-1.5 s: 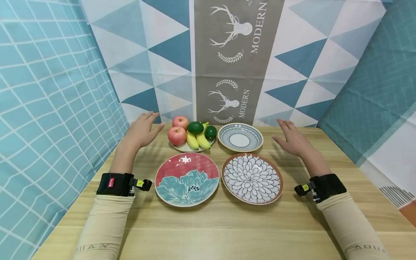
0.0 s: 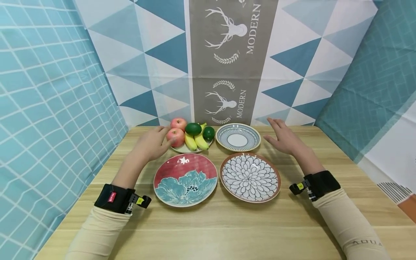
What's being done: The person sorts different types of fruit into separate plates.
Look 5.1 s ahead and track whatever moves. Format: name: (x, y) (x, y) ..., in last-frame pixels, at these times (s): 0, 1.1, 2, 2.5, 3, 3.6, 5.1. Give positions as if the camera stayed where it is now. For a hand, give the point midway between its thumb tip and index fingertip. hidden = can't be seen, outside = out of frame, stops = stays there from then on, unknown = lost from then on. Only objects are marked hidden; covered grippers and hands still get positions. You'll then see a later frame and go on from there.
left hand: (168, 134) (169, 163) (167, 165) stops
right hand: (264, 127) (265, 127) (265, 127) (263, 128) (259, 128) (243, 117) (197, 120)

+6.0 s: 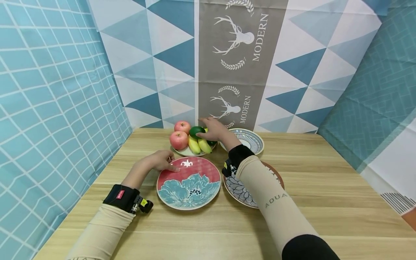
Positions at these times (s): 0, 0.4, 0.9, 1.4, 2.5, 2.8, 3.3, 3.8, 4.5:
green avocado: (197, 132) (196, 132) (194, 132) (194, 132) (198, 129) (197, 130) (192, 135) (186, 149) (179, 166)
right hand: (194, 126) (189, 128) (186, 129) (186, 131) (190, 129) (189, 130) (183, 136) (176, 150) (168, 168)

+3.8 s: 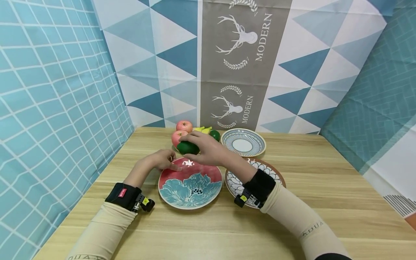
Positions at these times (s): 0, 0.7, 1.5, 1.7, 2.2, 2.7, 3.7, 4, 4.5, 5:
green avocado: (188, 148) (181, 165) (175, 187) (174, 191) (174, 192) (175, 192) (177, 188) stops
right hand: (178, 149) (170, 168) (164, 191) (164, 194) (163, 196) (164, 195) (167, 190) (170, 184) (177, 168) (184, 153)

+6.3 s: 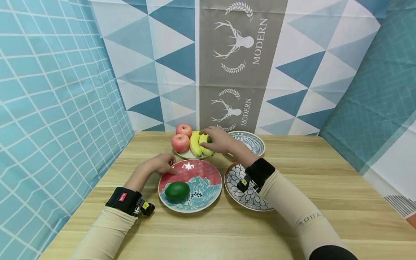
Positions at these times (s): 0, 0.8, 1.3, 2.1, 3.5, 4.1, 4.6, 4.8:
green avocado: (211, 139) (212, 139) (211, 139) (209, 137) (203, 140) (198, 152) (198, 163) (198, 168)
right hand: (196, 140) (204, 135) (204, 135) (204, 138) (195, 140) (189, 153) (189, 164) (188, 169)

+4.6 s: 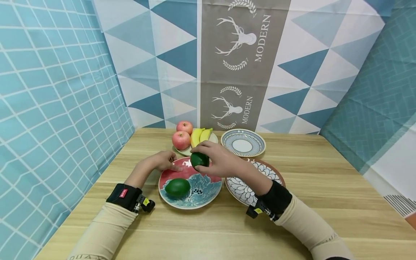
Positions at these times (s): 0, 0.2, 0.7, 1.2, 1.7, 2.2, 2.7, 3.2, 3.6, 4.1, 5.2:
green avocado: (200, 160) (199, 165) (201, 178) (202, 184) (200, 186) stops
right hand: (190, 162) (189, 167) (191, 179) (190, 186) (189, 188) (190, 186) (195, 171) (206, 166) (216, 164) (229, 163) (253, 164)

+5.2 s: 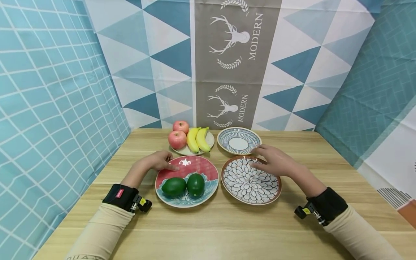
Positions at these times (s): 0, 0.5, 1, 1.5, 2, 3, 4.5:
yellow banana: (201, 139) (201, 139) (201, 139) (201, 139) (201, 139) (201, 139) (210, 138)
left hand: (169, 169) (169, 169) (169, 169) (170, 168) (184, 147) (202, 133) (205, 132)

